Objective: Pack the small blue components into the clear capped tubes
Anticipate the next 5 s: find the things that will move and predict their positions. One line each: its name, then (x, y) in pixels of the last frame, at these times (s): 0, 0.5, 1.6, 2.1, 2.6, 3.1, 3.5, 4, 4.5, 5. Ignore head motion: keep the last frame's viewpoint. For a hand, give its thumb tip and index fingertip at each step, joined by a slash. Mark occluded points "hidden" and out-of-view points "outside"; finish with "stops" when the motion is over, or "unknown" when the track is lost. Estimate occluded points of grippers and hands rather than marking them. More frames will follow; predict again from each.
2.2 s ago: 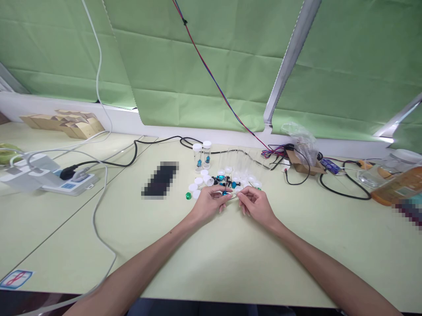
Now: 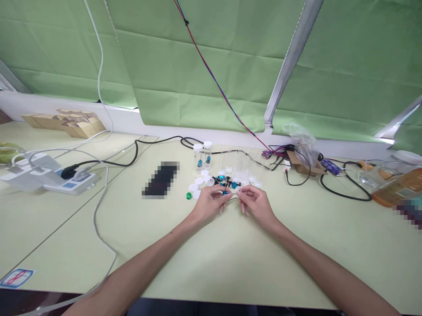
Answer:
right hand: (238, 193)/(239, 195) (241, 196)/(237, 193) (240, 195)/(239, 202) (238, 195)/(240, 205) (238, 193)/(240, 205) (237, 193)/(241, 203) (240, 190)/(238, 200) (241, 195)/(234, 192) (240, 197)/(233, 195) (240, 196)/(235, 198)

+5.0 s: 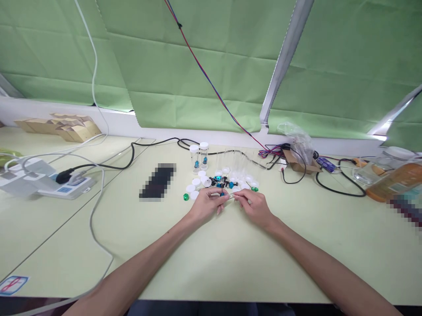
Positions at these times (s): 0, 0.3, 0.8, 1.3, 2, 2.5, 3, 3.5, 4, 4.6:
left hand: (233, 195)/(230, 199) (231, 196)/(229, 198) (230, 196)/(228, 198) (230, 195)/(228, 197) (231, 195)/(228, 197) (228, 190)/(223, 187) (227, 190)/(223, 191) (224, 184)/(221, 188) (225, 185)/(221, 188) (223, 189)/(223, 192)
right hand: (237, 196)/(233, 198) (236, 195)/(235, 200) (235, 194)/(235, 199) (234, 192)/(236, 198) (234, 191)/(236, 198) (238, 188)/(235, 193) (235, 196)/(235, 201) (231, 201)/(233, 204) (234, 195)/(230, 195) (227, 204)/(220, 196)

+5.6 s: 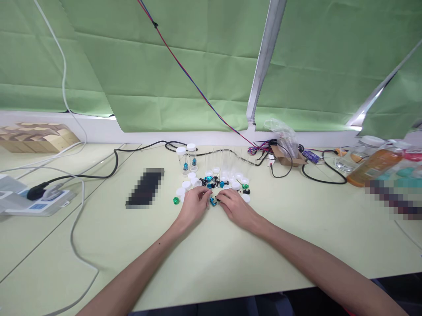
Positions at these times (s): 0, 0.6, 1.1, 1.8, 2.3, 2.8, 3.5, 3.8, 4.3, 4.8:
small blue metal component: (213, 202) (213, 203) (210, 192) (211, 193) (212, 193) (215, 195) (216, 194) (216, 193) (213, 192) (213, 193)
left hand: (213, 191)/(212, 201) (213, 192)/(213, 197) (210, 184)/(209, 187) (212, 186)/(209, 186) (213, 187)/(211, 188) (216, 189)/(217, 191) (219, 190)/(218, 191) (218, 191)/(218, 190) (221, 196)/(220, 190) (223, 197)/(221, 190)
right hand: (221, 202)/(214, 201) (221, 201)/(218, 203) (223, 199)/(217, 201) (222, 202)/(217, 198) (222, 204)/(217, 198) (223, 202)/(217, 195) (224, 199)/(218, 195) (224, 198)/(218, 195) (225, 196)/(221, 191) (226, 195)/(222, 191)

